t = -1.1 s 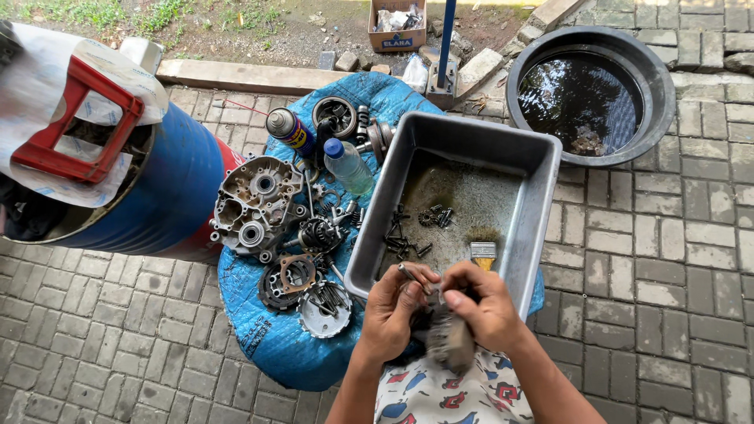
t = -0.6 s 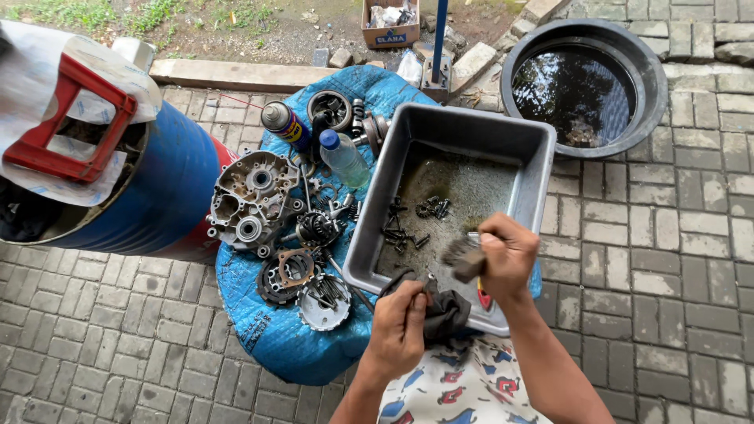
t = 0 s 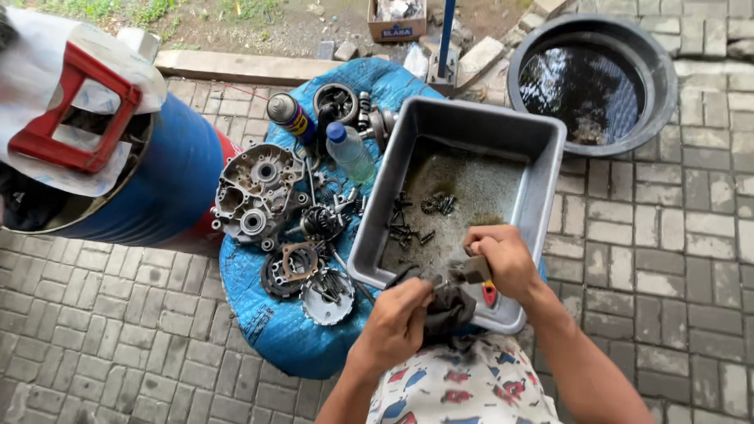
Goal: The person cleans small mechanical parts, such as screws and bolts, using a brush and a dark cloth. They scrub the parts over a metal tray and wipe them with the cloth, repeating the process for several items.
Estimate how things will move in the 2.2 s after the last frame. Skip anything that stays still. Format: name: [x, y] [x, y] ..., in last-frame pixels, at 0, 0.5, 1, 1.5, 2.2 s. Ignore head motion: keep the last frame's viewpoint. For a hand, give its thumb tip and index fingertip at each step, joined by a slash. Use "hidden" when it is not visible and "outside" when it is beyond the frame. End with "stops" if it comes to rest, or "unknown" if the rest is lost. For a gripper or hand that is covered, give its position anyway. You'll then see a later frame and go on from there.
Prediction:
wooden-handled wire brush: [470, 270] [471, 281] [476, 282] [470, 278] [455, 266]
left hand: [424, 299]/[433, 292] [433, 300]/[436, 302] [419, 292]/[423, 301] [438, 288]/[421, 309] [424, 292]/[406, 311]
right hand: [473, 243]/[481, 263] [471, 248]/[474, 265] [474, 253]/[477, 266] [462, 242]/[463, 258] [454, 238]/[455, 254]

